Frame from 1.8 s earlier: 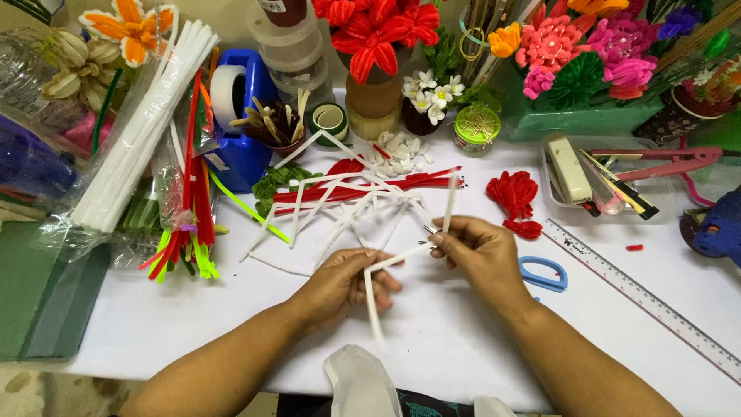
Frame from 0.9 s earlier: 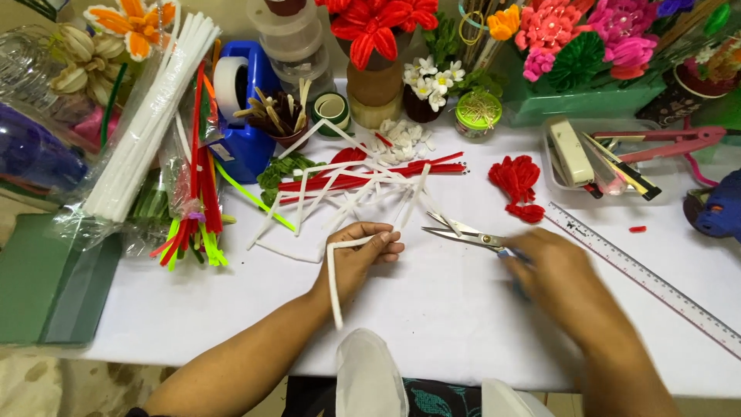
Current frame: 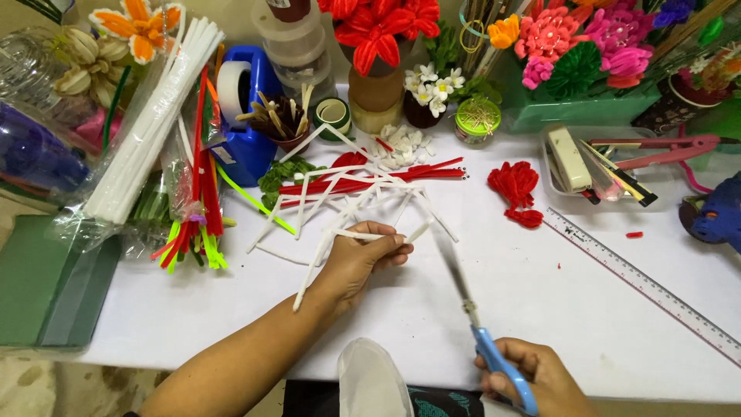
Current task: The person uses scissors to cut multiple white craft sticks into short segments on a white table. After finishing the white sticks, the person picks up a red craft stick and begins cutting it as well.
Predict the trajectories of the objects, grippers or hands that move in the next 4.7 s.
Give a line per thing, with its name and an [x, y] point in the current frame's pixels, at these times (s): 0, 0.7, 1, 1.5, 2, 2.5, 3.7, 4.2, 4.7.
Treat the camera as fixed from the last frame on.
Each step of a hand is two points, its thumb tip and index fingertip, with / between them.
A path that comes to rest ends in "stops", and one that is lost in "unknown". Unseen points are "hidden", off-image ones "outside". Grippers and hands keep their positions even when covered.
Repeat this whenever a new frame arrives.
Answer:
blue-handled scissors: [470, 308] [446, 296] [443, 282] [449, 285] [458, 292] [454, 300] [457, 300] [455, 295] [458, 304]
bent white pipe cleaner: [353, 235] [366, 225] [375, 236] [385, 245] [396, 247] [388, 235] [415, 274] [405, 266] [409, 261]
left hand: [402, 239]/[390, 234] [417, 226]/[393, 199] [430, 240]/[406, 212] [436, 248]/[416, 221] [448, 257]/[430, 230] [423, 248]/[409, 228] [383, 285]/[365, 296] [439, 273]/[431, 256] [443, 271]/[443, 273]
right hand: [487, 379]/[479, 366] [449, 362]/[451, 364] [442, 340]/[439, 347] [450, 337]/[449, 350] [463, 341]/[461, 364] [489, 331]/[452, 366] [469, 360]/[481, 372] [458, 361]/[472, 368] [465, 373]/[478, 381]

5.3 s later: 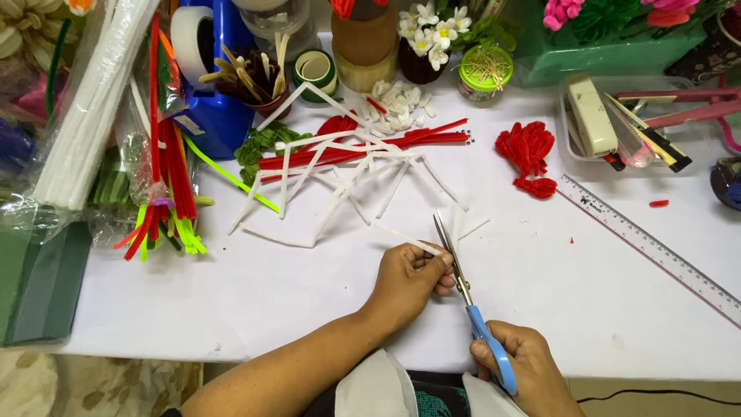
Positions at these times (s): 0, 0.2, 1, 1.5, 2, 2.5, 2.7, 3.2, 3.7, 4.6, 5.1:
blue-handled scissors: [462, 287] [467, 287] [438, 288] [468, 276] [449, 249] [467, 228] [466, 233] [455, 259] [461, 266] [558, 218] [641, 218]
bent white pipe cleaner: [411, 240] [414, 238] [429, 235] hidden hidden hidden hidden hidden hidden hidden hidden
bent white pipe cleaner: [340, 195] [340, 195] [392, 154] [360, 133] [390, 182] [422, 219] [429, 228] [433, 226] [449, 244] [366, 333] [350, 291]
left hand: [450, 256]/[454, 262] [450, 254]/[454, 264] [388, 165]/[378, 151] [360, 142]/[345, 170] [379, 186]/[374, 174] [411, 245]/[411, 209] [416, 266]/[420, 222] [443, 233]/[441, 222] [452, 244]/[454, 239] [471, 298]/[476, 234] [432, 276]/[443, 251]
right hand: [471, 346]/[490, 369] [484, 337]/[473, 365] [476, 308]/[455, 349] [506, 323]/[465, 351] [455, 319]/[432, 316] [482, 305]/[441, 297] [477, 311]/[444, 300] [471, 343]/[442, 328] [484, 345]/[451, 337] [490, 295]/[489, 265] [544, 255]/[562, 248]

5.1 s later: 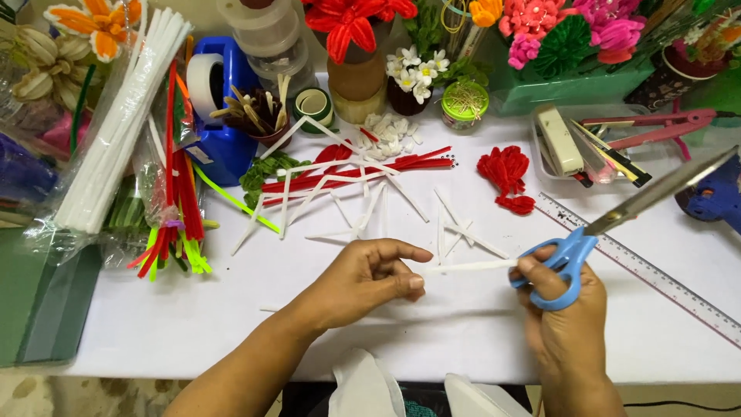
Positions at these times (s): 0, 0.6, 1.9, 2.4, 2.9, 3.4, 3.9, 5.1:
blue-handled scissors: [602, 225] [470, 307] [464, 290] [470, 294] [502, 295] [482, 292] [429, 296] [504, 297]
bent white pipe cleaner: [348, 301] [335, 267] [335, 267] [335, 267] [350, 235] [325, 224] [327, 168] [345, 120]
left hand: [422, 281]/[431, 260] [395, 232]/[400, 217] [432, 277]/[449, 262] [419, 254]/[423, 239] [354, 242]/[342, 232] [324, 236]/[320, 226] [325, 188]/[318, 176] [344, 143]/[357, 133]
right hand: [523, 262]/[539, 255] [497, 390]/[475, 389] [471, 344]/[488, 368] [513, 323]/[469, 361] [564, 353]/[490, 367] [533, 345]/[473, 359] [457, 362]/[444, 368] [536, 359]/[487, 358]

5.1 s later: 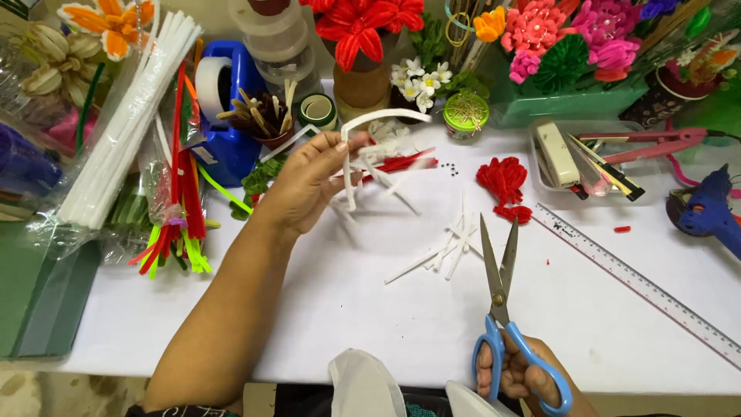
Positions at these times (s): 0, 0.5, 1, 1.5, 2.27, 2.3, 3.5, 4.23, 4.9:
blue-handled scissors: [499, 303] [493, 308] [494, 306] [450, 297] [458, 294] [459, 293] [484, 279] [447, 300] [454, 296]
bent white pipe cleaner: [350, 125] [370, 212] [315, 151] [421, 242] [443, 268] [442, 267] [427, 309] [422, 255] [443, 268]
left hand: [348, 147]/[360, 139] [373, 222]/[377, 224] [309, 174]/[311, 179] [417, 250]/[421, 241] [437, 270]/[448, 263] [437, 270]/[448, 264] [420, 305]/[418, 302] [421, 269]/[419, 263] [434, 277]/[441, 268]
right hand: [530, 365]/[481, 364] [524, 365]/[479, 368] [524, 367]/[478, 369] [469, 364]/[450, 364] [476, 356]/[455, 359] [476, 356]/[455, 359] [505, 326]/[486, 349] [470, 373]/[443, 367] [473, 362]/[452, 363]

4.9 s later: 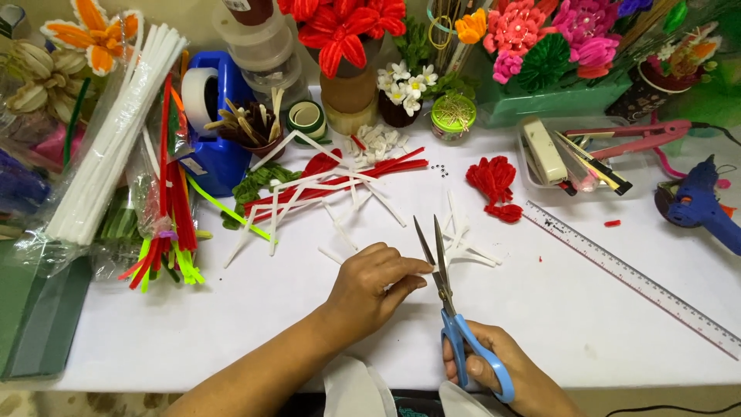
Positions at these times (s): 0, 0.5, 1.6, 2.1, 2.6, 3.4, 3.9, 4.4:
blue-handled scissors: [445, 295] [449, 299] [493, 306] [464, 310] [416, 311] [450, 304] [447, 300] [448, 318]
bent white pipe cleaner: [336, 255] [336, 255] [336, 255] [336, 269] [348, 249] [439, 283] [430, 277] [383, 226]
left hand: [424, 277]/[429, 269] [426, 282]/[437, 271] [366, 275]/[341, 281] [334, 229]/[329, 234] [357, 249]/[360, 245] [423, 280]/[427, 285] [418, 276]/[419, 281] [353, 195]/[361, 191]
right hand: [465, 361]/[446, 364] [462, 353]/[466, 373] [544, 370]/[483, 374] [507, 378]/[456, 373] [444, 371]/[429, 378] [468, 371]/[469, 377] [459, 364]/[469, 377] [469, 389]/[447, 385]

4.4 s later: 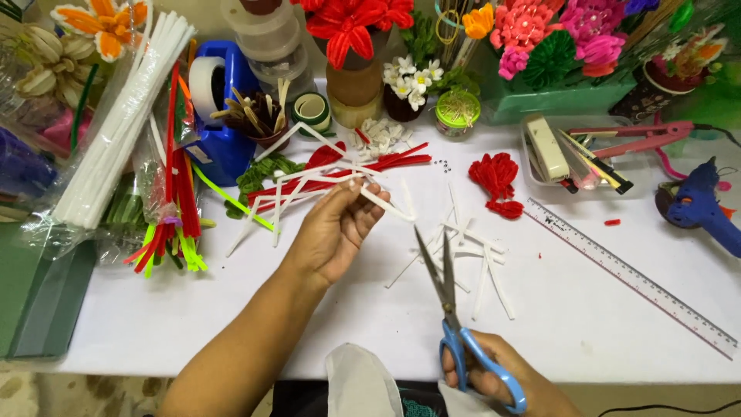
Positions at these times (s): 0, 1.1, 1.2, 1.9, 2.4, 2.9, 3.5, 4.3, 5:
blue-handled scissors: [449, 309] [455, 302] [454, 307] [462, 300] [465, 298] [471, 298] [577, 260] [579, 247] [529, 276]
bent white pipe cleaner: [391, 210] [439, 262] [437, 266] [443, 256] [457, 255] [471, 262] [419, 224] hidden hidden
bent white pipe cleaner: [325, 178] [325, 178] [325, 178] [325, 178] [325, 178] [325, 178] [325, 178] [318, 174] [351, 154]
left hand: [359, 186]/[366, 182] [441, 273]/[452, 254] [439, 273]/[461, 255] [432, 274]/[435, 271] [439, 266]/[444, 277] [449, 279]/[455, 285] [423, 230]/[425, 218] [314, 179]/[313, 166] [325, 173]/[325, 163]
right hand: [468, 377]/[446, 374] [489, 379]/[450, 368] [493, 387]/[451, 374] [508, 379]/[458, 372] [510, 377]/[462, 367] [523, 366]/[474, 370] [537, 308]/[533, 310] [546, 285]/[528, 286] [514, 339]/[501, 322]

